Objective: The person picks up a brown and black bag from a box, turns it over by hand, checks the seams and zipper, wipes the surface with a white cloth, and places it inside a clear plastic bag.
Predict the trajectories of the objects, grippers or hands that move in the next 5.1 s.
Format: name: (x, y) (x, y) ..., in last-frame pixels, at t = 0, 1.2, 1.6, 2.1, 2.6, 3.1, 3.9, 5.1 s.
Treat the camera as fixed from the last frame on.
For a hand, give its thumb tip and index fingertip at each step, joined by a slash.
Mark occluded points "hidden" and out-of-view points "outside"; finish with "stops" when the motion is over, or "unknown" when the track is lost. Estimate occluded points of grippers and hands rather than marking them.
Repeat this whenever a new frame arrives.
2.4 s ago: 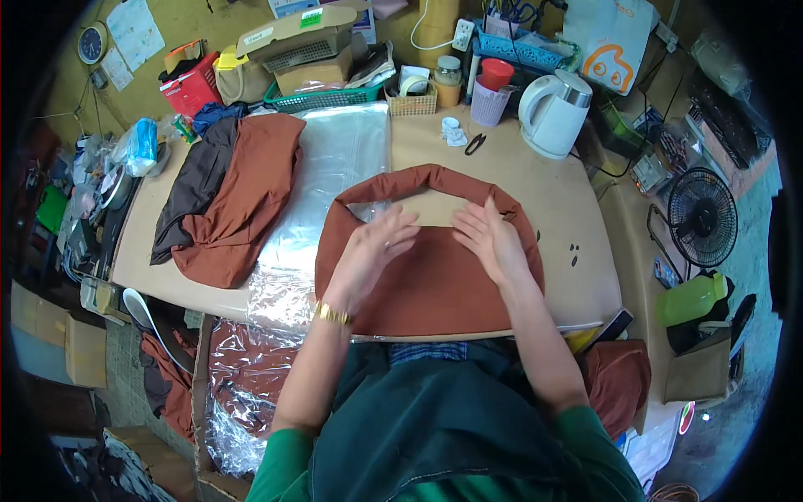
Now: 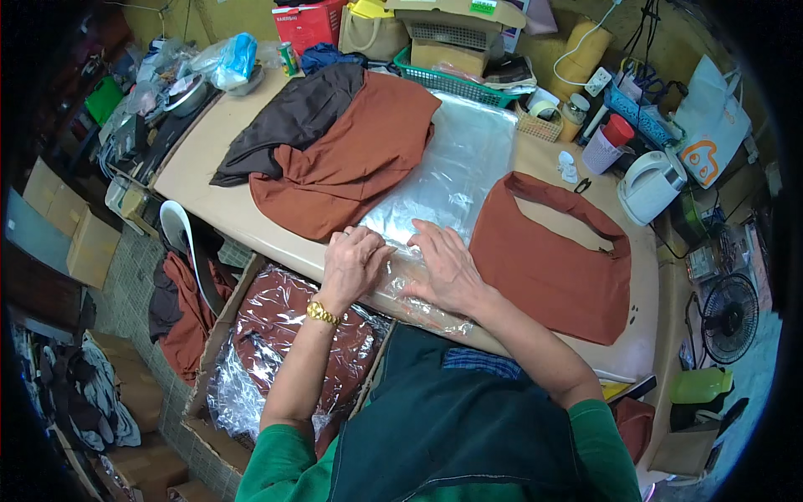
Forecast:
clear plastic bag: (433, 207) (427, 209) (428, 213) (423, 214) (417, 210) (414, 197) (408, 216) (296, 292)
left hand: (381, 258)/(378, 239) (428, 239)/(418, 204) (414, 226)/(407, 214) (411, 198)/(401, 202) (408, 180)/(401, 183) (398, 217)/(398, 204) (382, 258)/(377, 245) (135, 399)/(94, 359)
right hand: (416, 267)/(422, 246) (468, 275)/(475, 238) (518, 275)/(535, 245) unknown

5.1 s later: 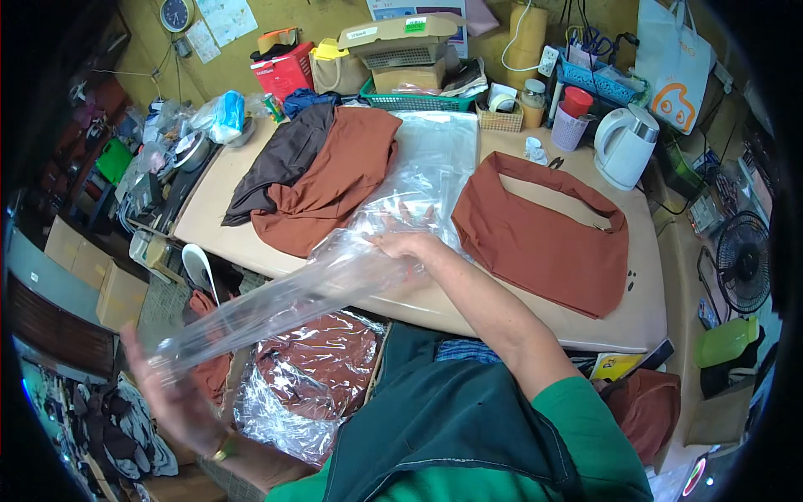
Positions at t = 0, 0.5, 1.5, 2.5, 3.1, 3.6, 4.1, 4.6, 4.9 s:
clear plastic bag: (295, 299) (303, 355) (458, 316) (458, 322) (463, 323) (477, 327) (499, 329) (483, 319) (502, 325)
left hand: (158, 374)/(128, 347) (404, 331)/(407, 292) (466, 279)/(457, 265) (492, 278)/(484, 277) (492, 282)/(478, 284) (505, 280)/(496, 277) (512, 347)/(509, 322) (381, 269)/(397, 274) (430, 301)/(435, 298)
right hand: (372, 253)/(373, 241) (378, 298)/(367, 313) (526, 303)/(525, 242) (515, 278)/(516, 261) (509, 275)/(519, 269) (522, 257)/(528, 265) (571, 248)/(573, 256) (624, 294)/(619, 297) (653, 278)/(644, 279)

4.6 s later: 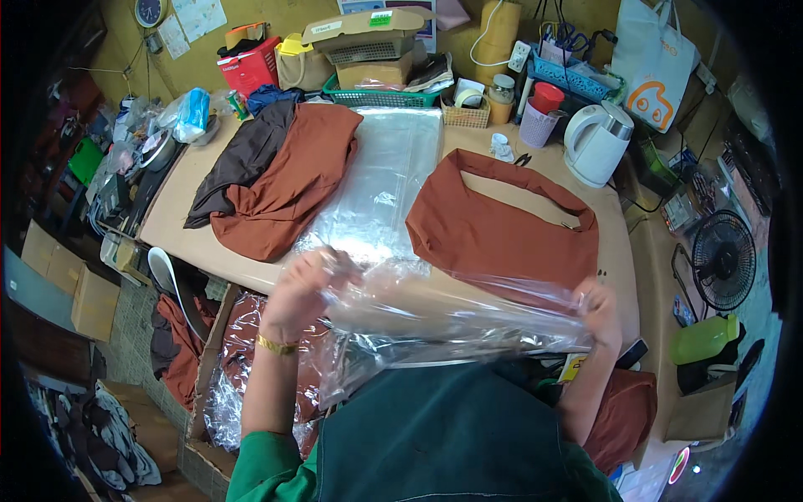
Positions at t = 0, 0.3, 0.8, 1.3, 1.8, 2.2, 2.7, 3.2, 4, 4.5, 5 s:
rust-brown fabric shoulder bag: (502, 233) (502, 233) (502, 233) (502, 233) (502, 233) (502, 233) (502, 233) (502, 233) (502, 233) (510, 246) (500, 253)
clear plastic bag: (439, 326) (461, 331) (428, 319) (400, 323) (426, 316) (434, 293) (455, 305) (447, 305) (464, 207) (488, 212) (542, 230)
left hand: (326, 277)/(344, 281) (382, 308)/(389, 303) (321, 245)/(330, 263) (317, 237)/(331, 244) (328, 258)/(346, 271) (323, 254)/(343, 262) (348, 299)/(357, 303) (331, 303)/(349, 296) (312, 191)/(319, 171) (411, 254)/(405, 230) (473, 286)/(448, 243)
right hand: (592, 295)/(587, 298) (623, 278)/(614, 280) (553, 320)/(547, 316) (524, 339)/(523, 341) (556, 289)/(556, 298) (552, 281)/(547, 281) (576, 280)/(548, 283) (579, 279)/(560, 294) (641, 224)/(620, 206) (529, 283)/(543, 255) (537, 353)/(538, 322)

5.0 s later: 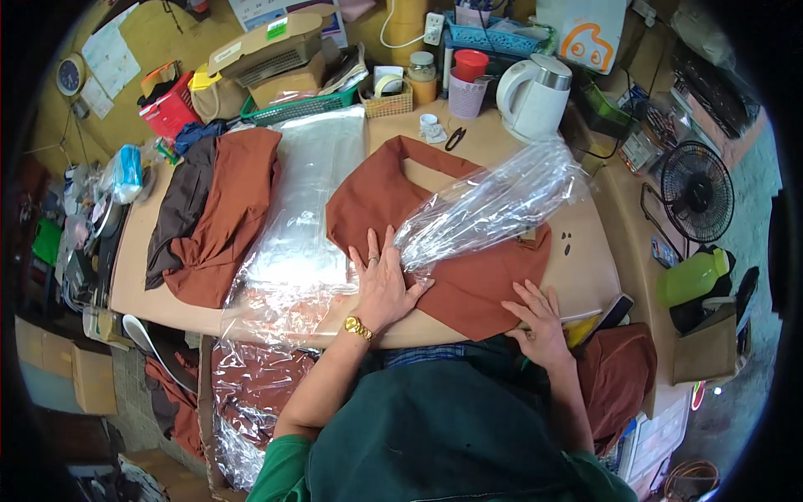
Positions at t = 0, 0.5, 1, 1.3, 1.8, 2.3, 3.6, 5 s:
rust-brown fabric shoulder bag: (442, 248) (464, 258) (402, 213) (400, 219) (431, 220) (377, 226) (431, 268) (478, 247)
clear plastic bag: (489, 207) (377, 212) (277, 240) (270, 231) (275, 184) (348, 203) (418, 272) (494, 251)
left hand: (429, 282)/(393, 244) (289, 271)/(279, 252) (213, 299)/(214, 318) (208, 270)/(199, 263) (227, 184)/(242, 148) (457, 246)/(477, 212) (381, 360)/(373, 335) (584, 341)/(598, 283)
right hand: (513, 334)/(506, 304) (482, 210)/(473, 204) (375, 209)/(371, 206) (409, 190)/(413, 185) (528, 186)/(532, 178) (410, 209)/(408, 194) (399, 253)/(403, 226) (460, 207)/(489, 170)

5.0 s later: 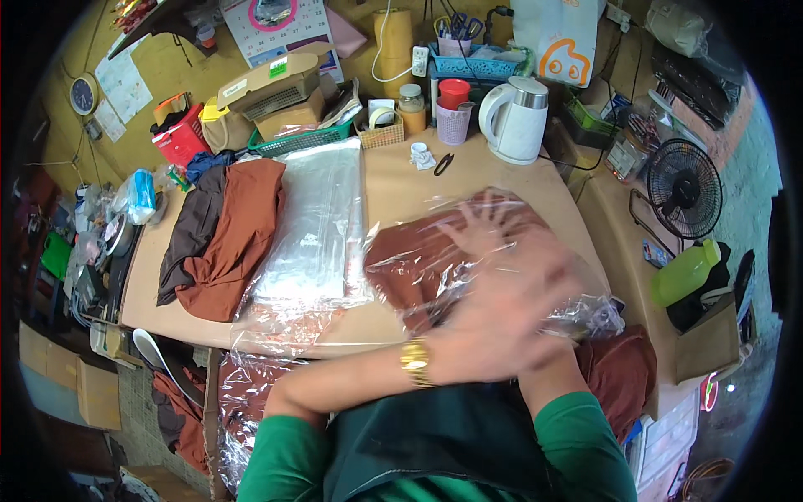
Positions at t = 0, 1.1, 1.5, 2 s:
rust-brown fabric shoulder bag: (462, 261) (452, 265) (448, 281) (451, 280)
clear plastic bag: (477, 264) (453, 274) (460, 286) (459, 284)
left hand: (560, 336)/(569, 280) (413, 339)/(418, 327) (372, 321)/(372, 316) (361, 284)/(371, 282)
right hand: (449, 228)/(475, 192) (362, 268)/(360, 233) (427, 237)/(438, 211) (425, 230)/(436, 201)

